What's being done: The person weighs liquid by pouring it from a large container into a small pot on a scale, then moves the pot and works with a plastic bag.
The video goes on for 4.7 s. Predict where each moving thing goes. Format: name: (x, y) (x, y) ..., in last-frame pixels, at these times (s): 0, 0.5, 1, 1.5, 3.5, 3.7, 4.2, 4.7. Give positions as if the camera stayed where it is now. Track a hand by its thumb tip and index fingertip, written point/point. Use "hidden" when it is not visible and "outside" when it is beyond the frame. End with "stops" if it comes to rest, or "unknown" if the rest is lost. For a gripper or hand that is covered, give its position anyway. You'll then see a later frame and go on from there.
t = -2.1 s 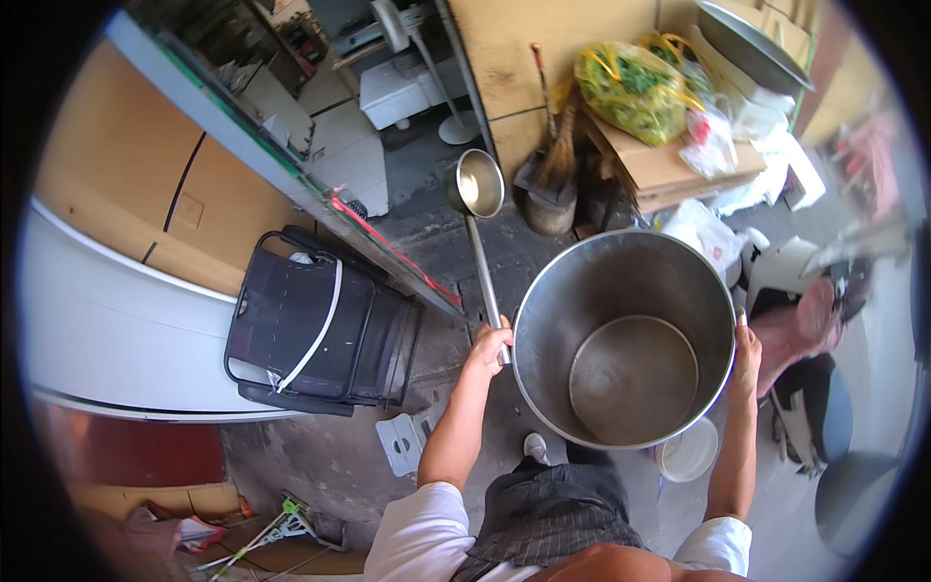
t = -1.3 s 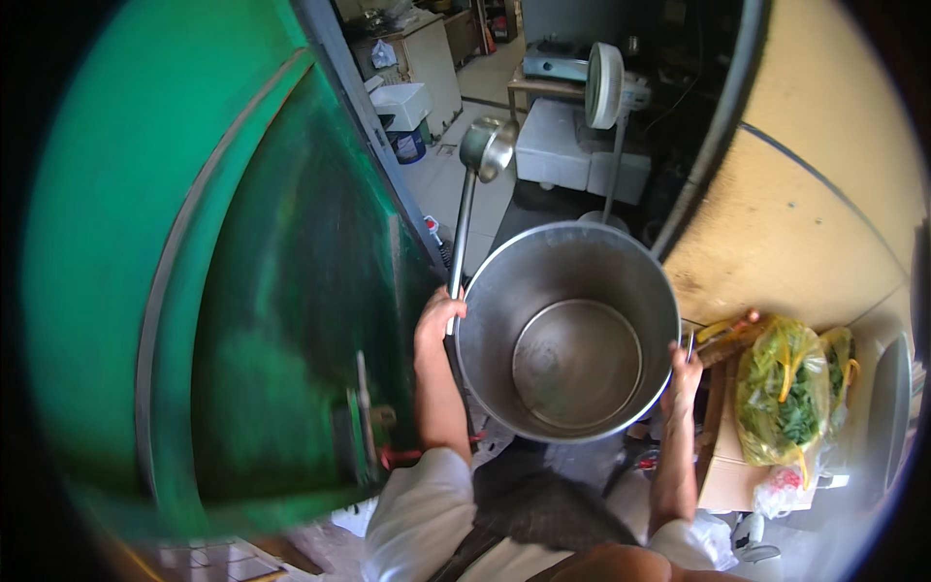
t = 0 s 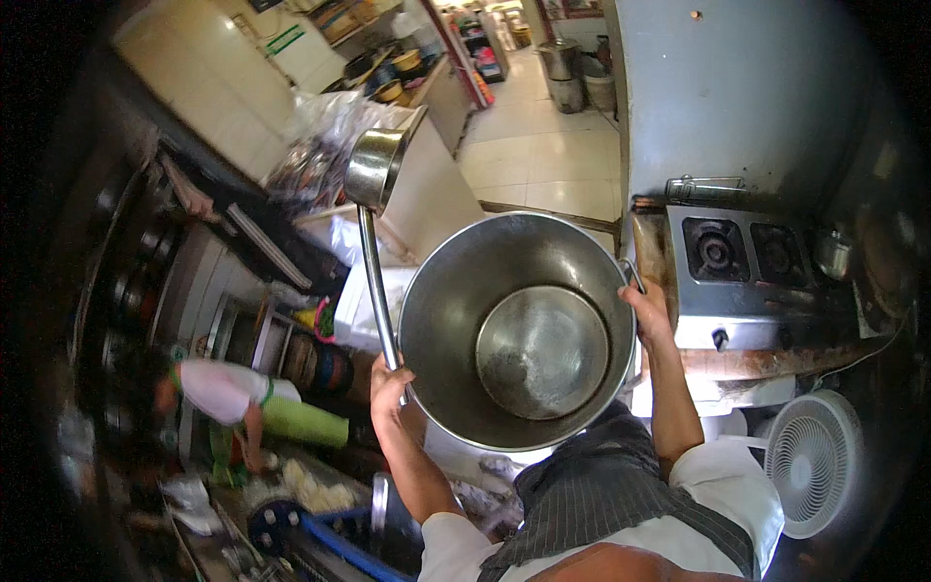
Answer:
large steel stockpot: (518, 332) (512, 170) (555, 140) (596, 155) (623, 181) stops
long-handled steel ladle: (370, 211) (467, 109) (531, 83) (565, 125) (629, 188) (629, 188) (629, 188) hidden
left hand: (410, 376)/(403, 358) (441, 187)/(446, 176) (506, 123)/(507, 119) (519, 130)/(521, 128) (579, 181)/(578, 185) (552, 153)/(551, 155) (579, 136)/(581, 139) (572, 184)/(576, 190)
right hand: (622, 294)/(627, 294) (575, 143)/(581, 146) (597, 152)/(606, 155) (611, 172)/(620, 181) (562, 224)/(563, 230) (547, 208)/(547, 216) (516, 149)/(515, 173) (478, 191)/(478, 203)

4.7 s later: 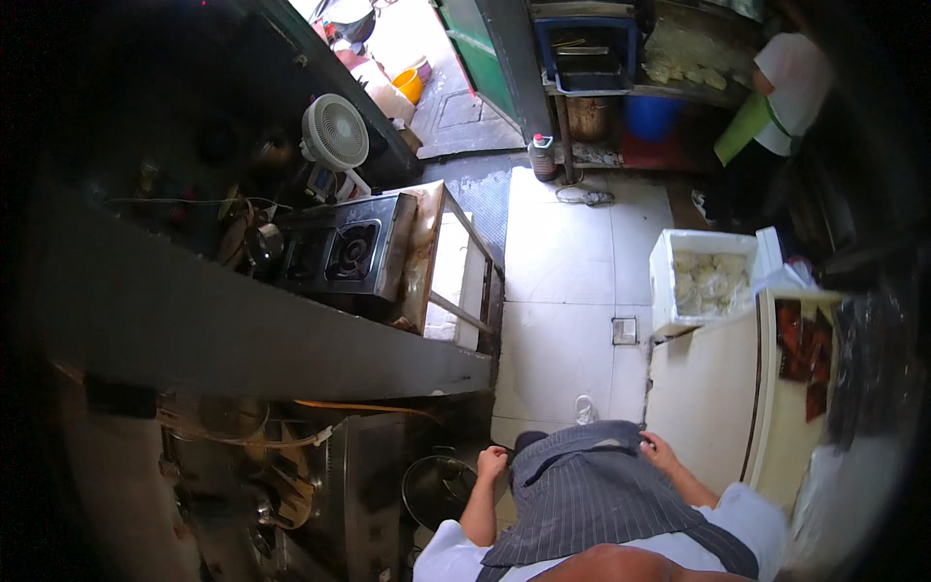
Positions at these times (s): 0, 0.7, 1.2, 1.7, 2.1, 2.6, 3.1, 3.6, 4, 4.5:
clear plastic jug of dark liquid: (543, 159) (543, 159) (543, 159) (541, 165) (538, 205) (522, 294) (543, 403) (566, 525) outside hidden
left hand: (505, 454)/(503, 450) (512, 334)/(513, 336) (657, 304)/(661, 308) (692, 262)/(699, 273) (675, 221)/(682, 229) (630, 247)/(634, 250) (609, 305)/(608, 301) (634, 375)/(632, 371) (628, 399)/(627, 395) (619, 454)/(618, 453)
right hand: (639, 449)/(640, 437) (594, 217)/(593, 217) (554, 157)/(554, 155) (547, 161)/(552, 159) (541, 194)/(544, 192) (510, 292)/(510, 290) (523, 428)/(518, 419) (547, 560)/(544, 556) outside unknown

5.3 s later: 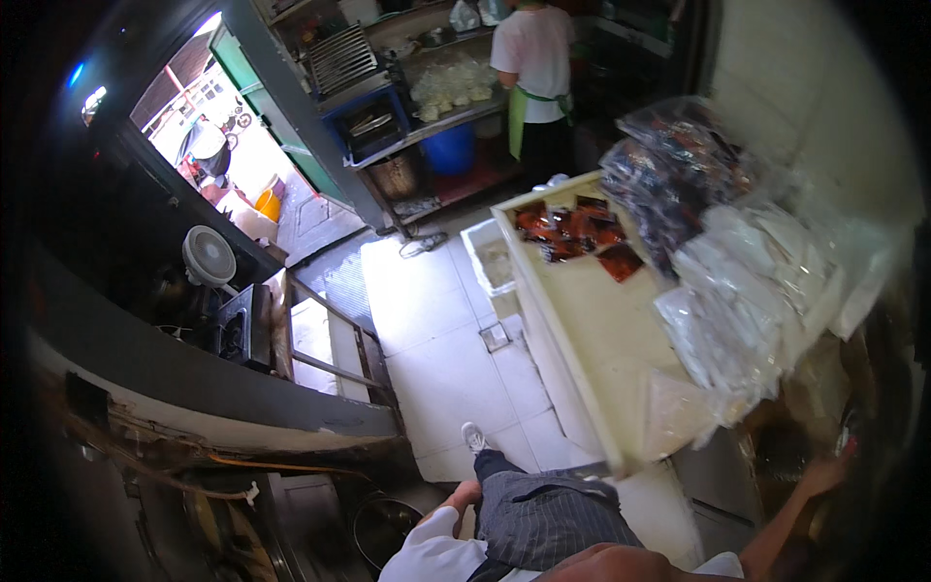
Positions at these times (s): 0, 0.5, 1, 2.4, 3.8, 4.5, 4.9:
lavender digital kitchen scale: hidden hidden hidden (488, 36) (445, 185) (507, 518) outside
left hand: (480, 498)/(480, 495) (411, 385)/(413, 385) (348, 345)/(348, 349) (397, 208)/(399, 209) (419, 200)/(448, 196) (496, 473)/(517, 506) outside
right hand: (833, 452)/(851, 443) (554, 499)/(555, 505) (473, 255)/(476, 254) (468, 40)/(484, 37) (410, 202)/(433, 213) (461, 502)/(474, 543) outside

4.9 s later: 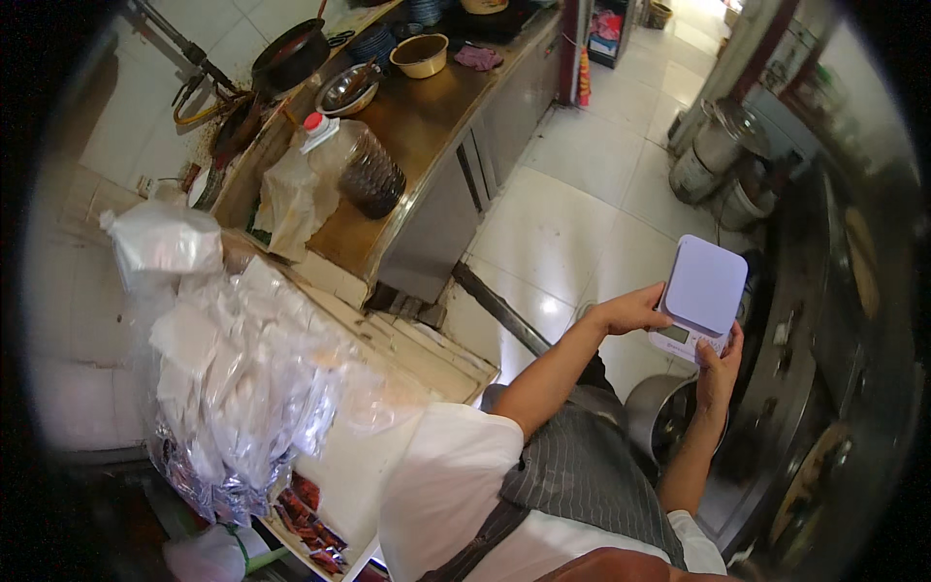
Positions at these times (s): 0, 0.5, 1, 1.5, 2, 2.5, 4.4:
lavender digital kitchen scale: (700, 298) (473, 114) (432, 103) (430, 101) (440, 96) stops
small steel pot with handle: (348, 89) (348, 89) (348, 89) (348, 89) (348, 89) (348, 89) (404, 90)
wooden chopsticks: (356, 83) (356, 83) (356, 83) (356, 83) (356, 83) (356, 83) (428, 141)
left hand: (668, 325)/(684, 294) (481, 152)/(472, 147) (441, 138)/(430, 141) (443, 143)/(435, 147) (433, 153)/(424, 152) (455, 172)/(453, 168) (393, 105)/(383, 105)
right hand: (704, 342)/(728, 317) (570, 123)/(564, 115) (530, 99)/(523, 96) (455, 123)/(450, 112) (479, 110)/(478, 106) (484, 108)/(480, 107) (467, 81)/(468, 87)

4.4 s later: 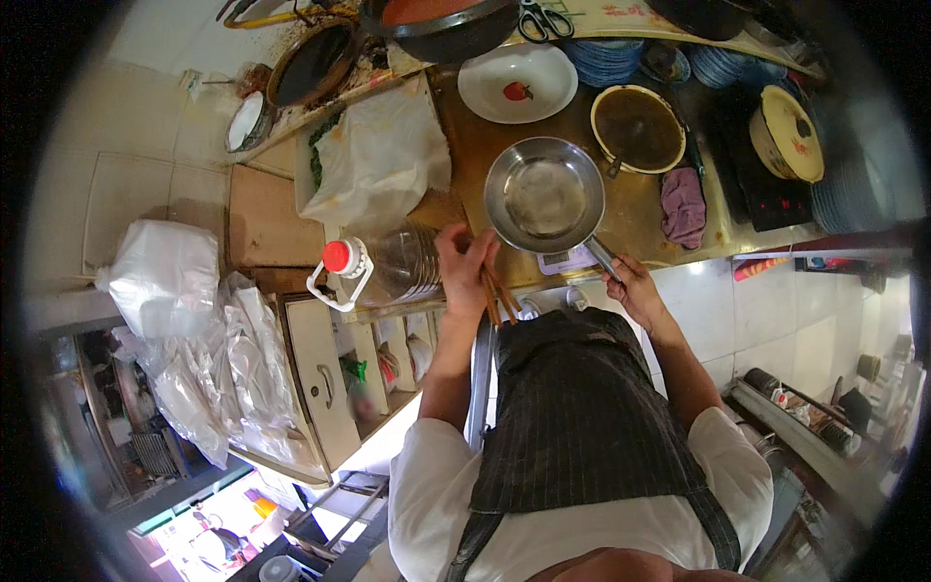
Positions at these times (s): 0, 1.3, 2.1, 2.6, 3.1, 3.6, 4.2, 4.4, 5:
wooden chopsticks: (495, 292) (467, 220) stops
yellow bowl of dark sauce: (637, 129) (637, 129) (640, 129) (646, 125) (662, 118) stops
left hand: (487, 242)/(477, 228) (496, 226)/(495, 228) (490, 230)/(491, 231) (489, 228)/(489, 229) (494, 224)/(491, 225) (503, 224)/(504, 226) (510, 222)/(506, 228) (512, 222)/(506, 229) (522, 223)/(510, 229)
right hand: (616, 261)/(610, 264) (650, 201)/(647, 199) (658, 171)/(663, 170) (667, 164)/(669, 164) (685, 155)/(687, 155) (699, 171)/(688, 176) (639, 253)/(635, 243) (613, 266)/(611, 250) (608, 271)/(598, 246)

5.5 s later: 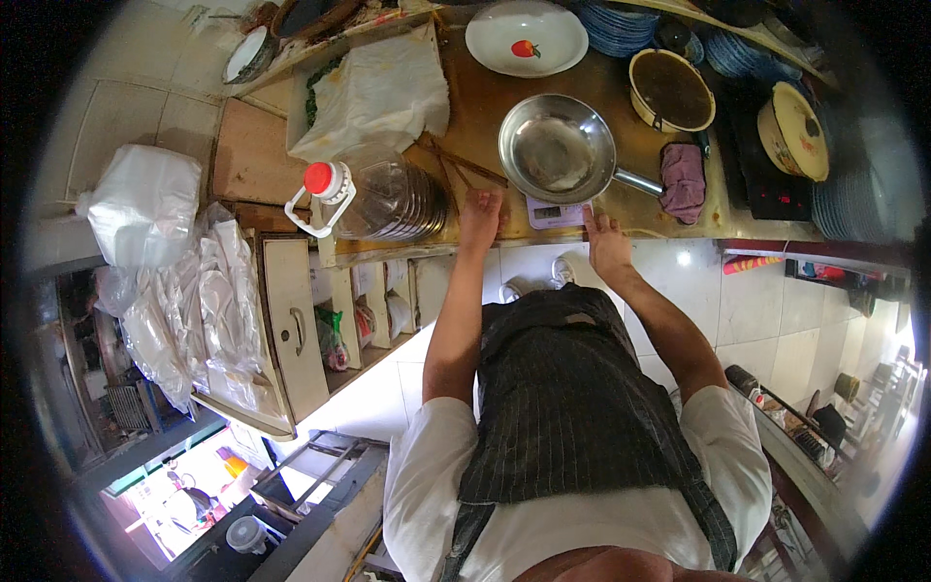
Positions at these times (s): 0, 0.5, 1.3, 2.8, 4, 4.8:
red jug cap: (317, 178) (317, 178) (322, 176) (306, 176) (359, 225) (359, 225)
left hand: (500, 192)/(493, 194) (464, 288)/(462, 289) (450, 324)/(450, 325) (465, 317)/(467, 318) (497, 357)/(499, 357) (415, 271)/(421, 267)
right hand: (599, 239)/(589, 206) (590, 271)/(583, 258) (327, 188)/(338, 162) (322, 167)/(292, 183) (288, 237)/(263, 220) (259, 173)/(258, 162)

